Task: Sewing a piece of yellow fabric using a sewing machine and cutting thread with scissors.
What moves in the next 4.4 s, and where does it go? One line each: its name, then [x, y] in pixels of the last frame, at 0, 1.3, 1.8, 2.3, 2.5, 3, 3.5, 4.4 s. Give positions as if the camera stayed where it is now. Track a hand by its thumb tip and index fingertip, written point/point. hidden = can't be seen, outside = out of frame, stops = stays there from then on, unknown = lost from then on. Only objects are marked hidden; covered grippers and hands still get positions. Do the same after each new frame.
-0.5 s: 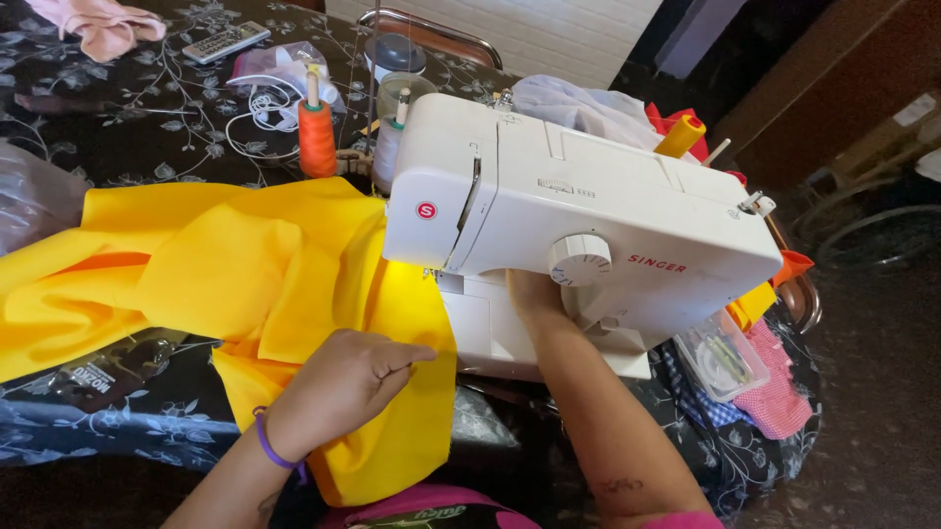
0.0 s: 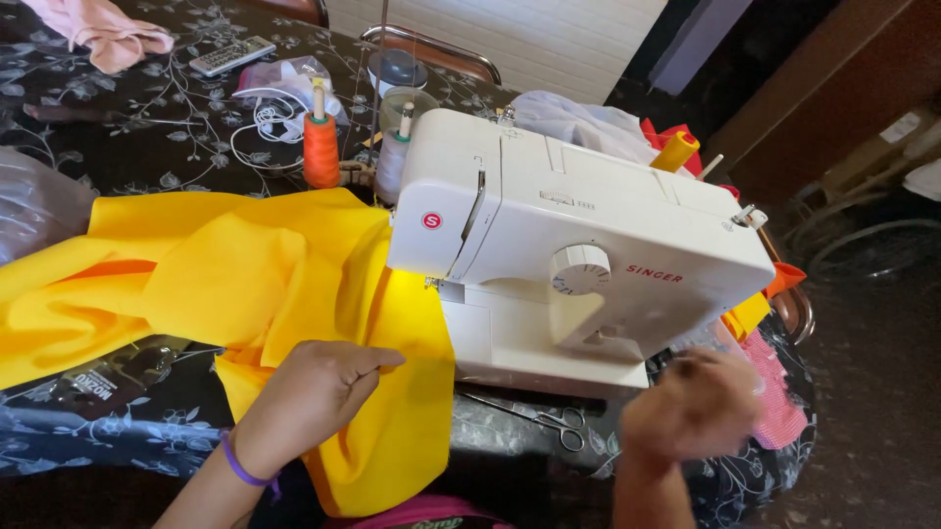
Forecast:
strand of yellow thread: hidden [454, 399] [497, 401] [539, 410] [543, 415] [549, 426] [535, 430] [508, 426]
left hand: [380, 369]/[402, 358] [446, 476]/[468, 468] [428, 410]/[437, 421] [425, 397]/[437, 395] [429, 401]/[440, 398] [432, 407]/[442, 405] [470, 459]/[479, 437] [486, 454]/[493, 451]
right hand: [682, 361]/[693, 359] [561, 448]/[555, 396] [511, 436]/[494, 430] [567, 449]/[557, 443] [571, 459]/[562, 455] [581, 484]/[570, 474] [561, 488]/[548, 483] [535, 443]/[521, 432]

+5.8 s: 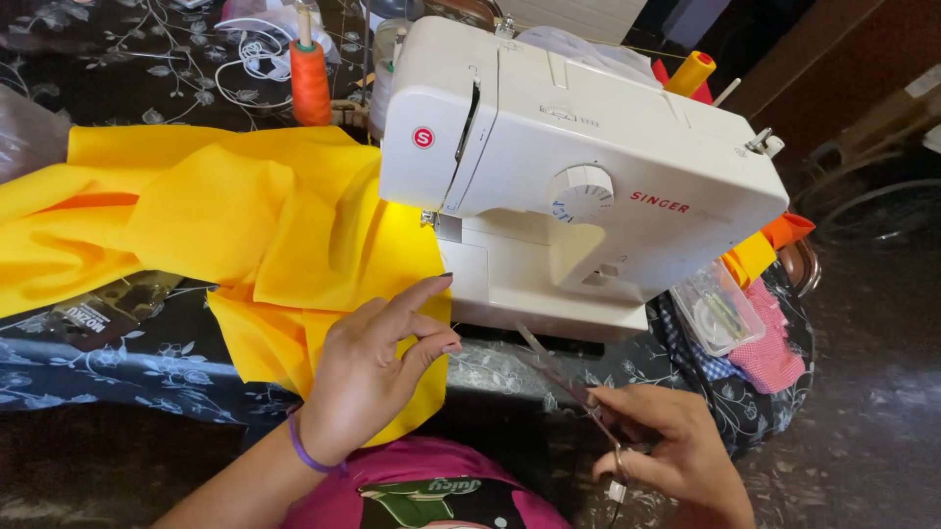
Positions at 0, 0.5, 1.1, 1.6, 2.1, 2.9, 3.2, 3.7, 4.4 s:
metal scissors: [578, 394] [536, 381] [541, 383] [590, 386] [601, 388] stops
strand of yellow thread: [457, 331] [451, 330] [450, 329] [450, 325] [460, 319] [435, 236] hidden hidden hidden
left hand: [454, 342]/[445, 282] [447, 335]/[443, 281] [450, 335]/[441, 276] [445, 331]/[429, 269] [457, 329]/[444, 270] [387, 235]/[391, 219] [402, 218]/[407, 201] [410, 216]/[420, 191] [410, 211]/[417, 202]
right hand: [587, 462]/[587, 393] [559, 439]/[556, 382] [564, 435]/[564, 384] [636, 414]/[609, 382] [487, 354]/[467, 300] [446, 245]/[444, 242] [438, 229]/[445, 235] [452, 231]/[450, 255] [452, 233]/[454, 259]

